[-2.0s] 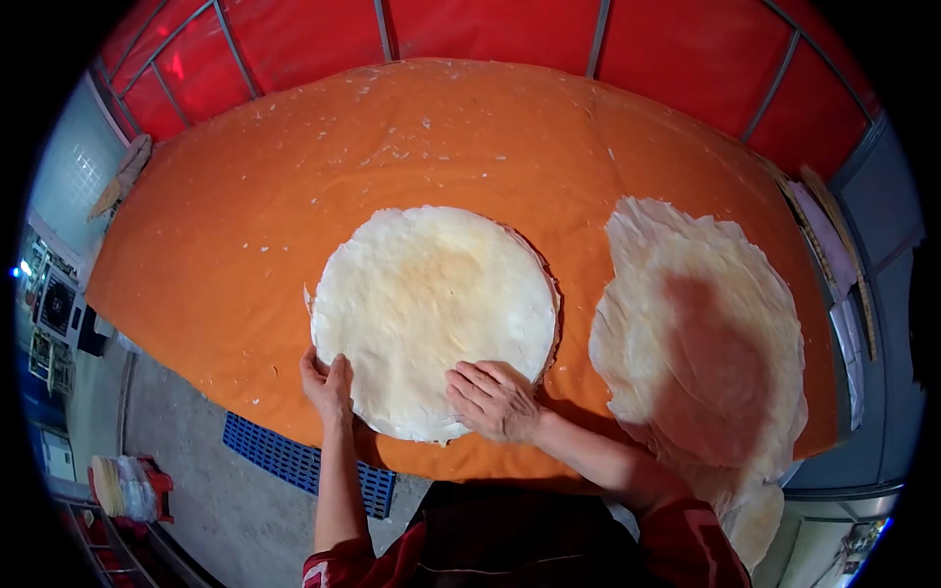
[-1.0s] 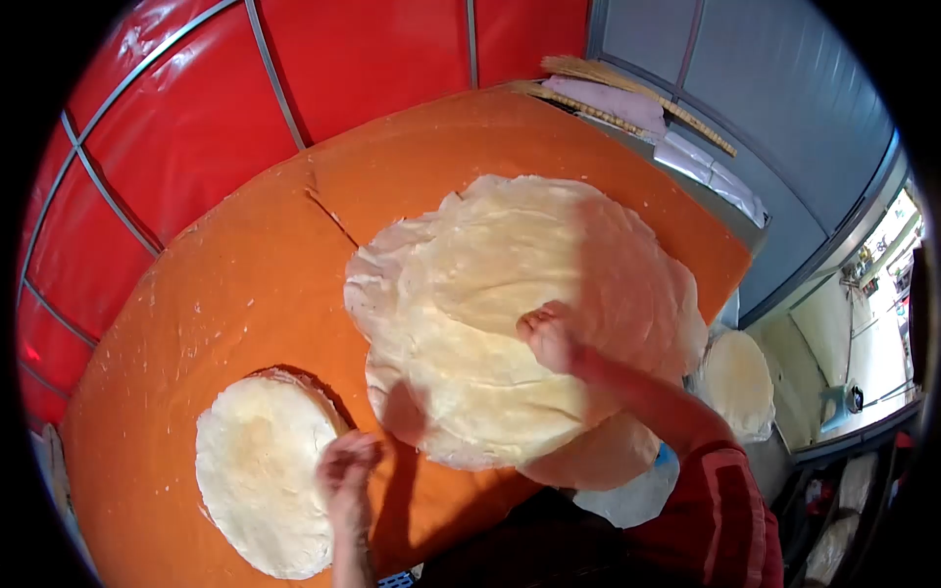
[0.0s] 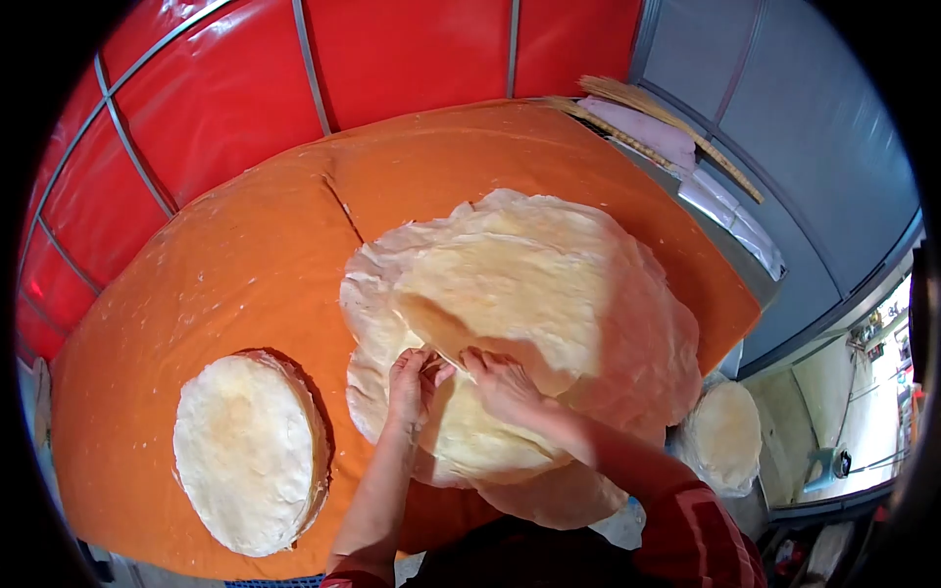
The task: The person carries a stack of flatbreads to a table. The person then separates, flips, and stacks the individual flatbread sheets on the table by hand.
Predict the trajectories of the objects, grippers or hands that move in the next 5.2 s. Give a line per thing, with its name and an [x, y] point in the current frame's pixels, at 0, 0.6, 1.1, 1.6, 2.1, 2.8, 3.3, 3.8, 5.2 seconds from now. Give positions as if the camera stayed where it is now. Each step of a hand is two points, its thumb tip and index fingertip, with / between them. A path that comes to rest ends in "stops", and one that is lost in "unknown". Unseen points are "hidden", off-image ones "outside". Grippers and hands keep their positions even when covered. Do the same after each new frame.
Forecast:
bunch of round flatbread sheets: [482, 326] [570, 274] [591, 262] [582, 231] [532, 371] [545, 388] [533, 385] [543, 385] [524, 300]
left hand: [423, 351]/[428, 352] [491, 376]/[487, 380] [499, 345]/[506, 346] [515, 340]/[501, 319] [427, 403]/[405, 376] [458, 373]/[449, 373] [424, 364]/[421, 361] [486, 407]/[478, 360] [402, 406]/[386, 392]
right hand: [479, 378]/[479, 358] [574, 328]/[564, 309] [609, 309]/[595, 291] [633, 263]/[629, 258] [648, 319]/[638, 309] [614, 355]/[607, 353] [609, 356]/[605, 356] [609, 357]/[605, 354] [541, 329]/[538, 331]

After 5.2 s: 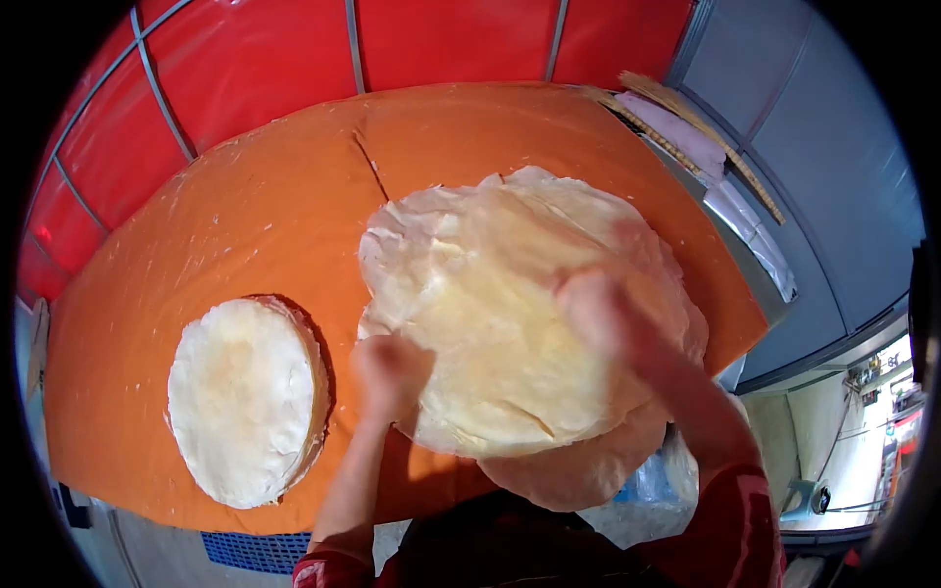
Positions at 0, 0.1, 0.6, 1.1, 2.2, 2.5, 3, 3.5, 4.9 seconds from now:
bunch of round flatbread sheets: [551, 272] [536, 297] [503, 327] [628, 176] [734, 244] [730, 214] [605, 293] [538, 340] [499, 367]
left hand: [412, 365]/[397, 349] [414, 371]/[409, 363] [425, 354]/[459, 355] [450, 348]/[448, 335] [542, 271]/[537, 274] [552, 276]/[572, 289] [483, 414]/[480, 401] [426, 421]/[438, 413] [416, 382]/[407, 374]
right hand: [565, 303]/[561, 304] [535, 360]/[530, 355] [477, 398]/[481, 365] [660, 146]/[655, 140] [784, 205]/[777, 193] [790, 225]/[776, 204] [660, 222]/[648, 197] [537, 416]/[533, 405] [606, 388]/[606, 370]

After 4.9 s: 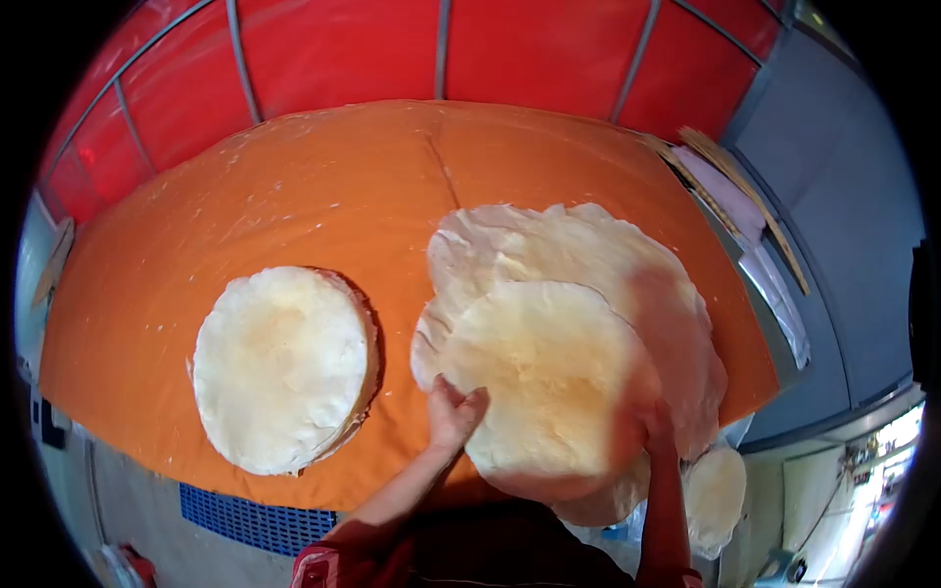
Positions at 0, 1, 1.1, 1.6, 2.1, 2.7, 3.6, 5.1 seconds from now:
bunch of round flatbread sheets: [544, 382] [282, 365] [280, 364] [275, 364] [276, 364] [283, 355] stops
bunch of round flatbread sheets: hidden hidden hidden hidden hidden [515, 340] [698, 234] [669, 322]
left hand: [470, 381]/[463, 372] [220, 418]/[204, 405] [221, 419]/[208, 404] [212, 414]/[208, 404] [211, 413]/[204, 405] [178, 400]/[164, 394] [538, 335]/[543, 336] [546, 354]/[552, 355]
right hand: [635, 417]/[637, 401] [347, 326]/[370, 297] [338, 330]/[370, 300] [328, 397]/[314, 376] [327, 390]/[349, 339] [495, 390]/[527, 343] [709, 257]/[707, 253] [670, 347]/[667, 348]

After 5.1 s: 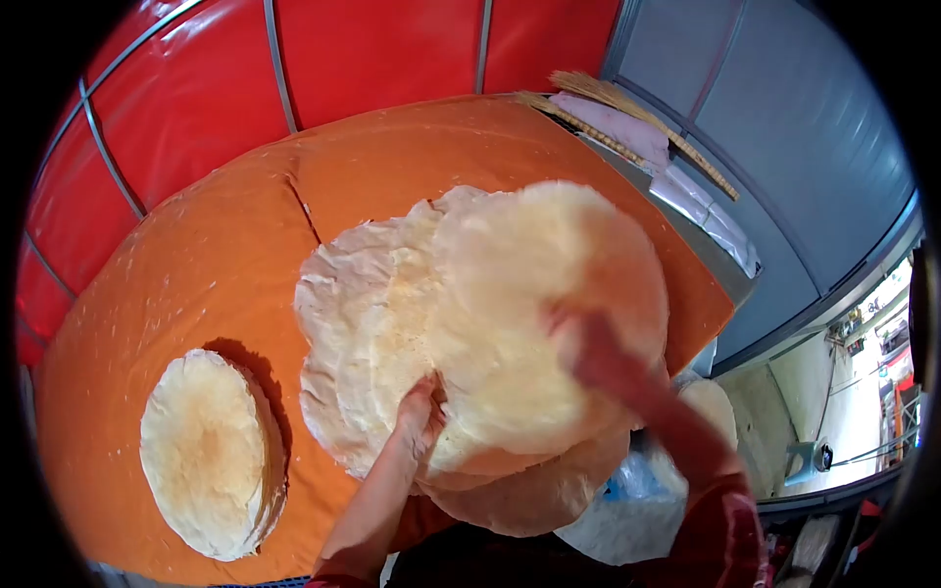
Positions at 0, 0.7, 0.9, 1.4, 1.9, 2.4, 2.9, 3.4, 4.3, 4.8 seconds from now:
bunch of round flatbread sheets: [547, 301] [563, 254] [602, 178] [530, 246] [532, 245] [531, 253] [525, 250] [548, 226] [532, 246] [465, 334]
left hand: [431, 373]/[437, 374] [462, 346]/[468, 344] [475, 324]/[483, 321] [485, 320]/[485, 314] [457, 305]/[460, 295] [461, 308]/[462, 293] [477, 322]/[473, 298] [450, 302]/[441, 296] [373, 371]/[361, 358] [383, 411]/[392, 406]
right hand: [557, 331]/[555, 331] [616, 243]/[608, 236] [624, 174]/[611, 168] [527, 290]/[522, 286] [529, 280]/[523, 276] [516, 301]/[507, 286] [511, 298]/[515, 286] [545, 290]/[541, 285] [531, 280]/[516, 265] [490, 406]/[475, 389]

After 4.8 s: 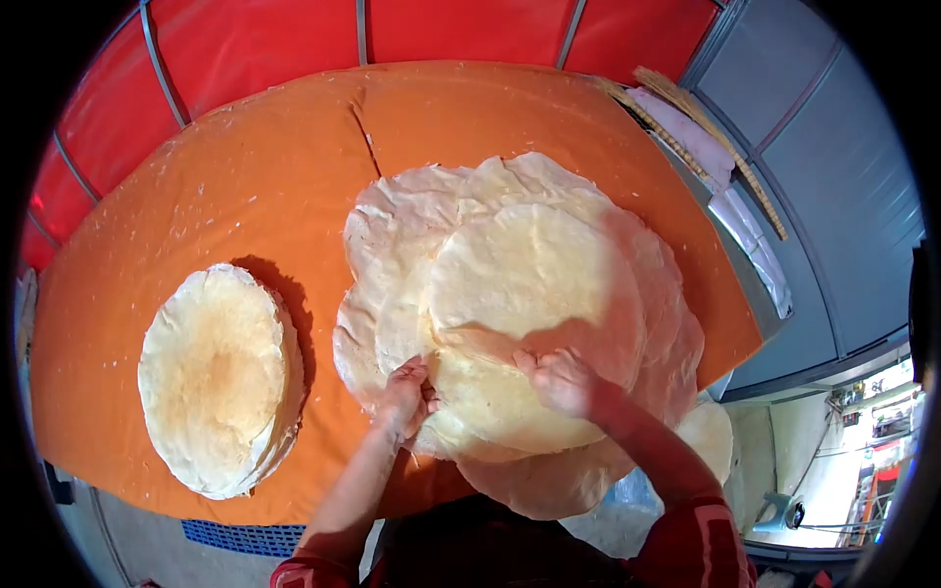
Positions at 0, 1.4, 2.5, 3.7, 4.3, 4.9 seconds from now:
bunch of round flatbread sheets: [535, 301] [669, 155] [557, 273] [535, 333] [682, 203] [654, 301]
left hand: [428, 364]/[438, 361] [483, 389]/[468, 359] [479, 339]/[481, 302] [398, 351]/[480, 349] [525, 330]/[555, 332] [496, 315]/[502, 298]
right hand: [545, 380]/[532, 360] [735, 164]/[730, 161] [517, 340]/[529, 316] [511, 430]/[524, 397] [804, 213]/[781, 175] [791, 198]/[780, 193]

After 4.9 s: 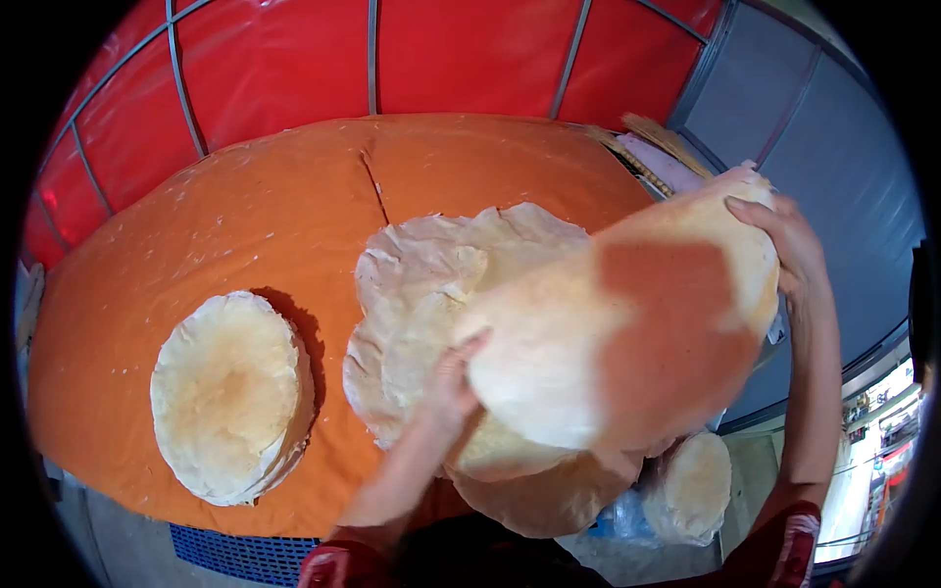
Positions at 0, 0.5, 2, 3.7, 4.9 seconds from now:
bunch of round flatbread sheets: [617, 320] [444, 409] [216, 403] [224, 392] [224, 392]
round flatbread sheet: hidden hidden hidden [548, 282] [494, 373]
left hand: [487, 340]/[493, 328] [354, 427]/[327, 407] [181, 467]/[169, 456] [416, 411]/[404, 397] [404, 376]/[385, 355]
right hand: [732, 218]/[724, 216] [554, 392]/[549, 386] [277, 349]/[289, 329] [536, 349]/[544, 356] [440, 478]/[460, 430]

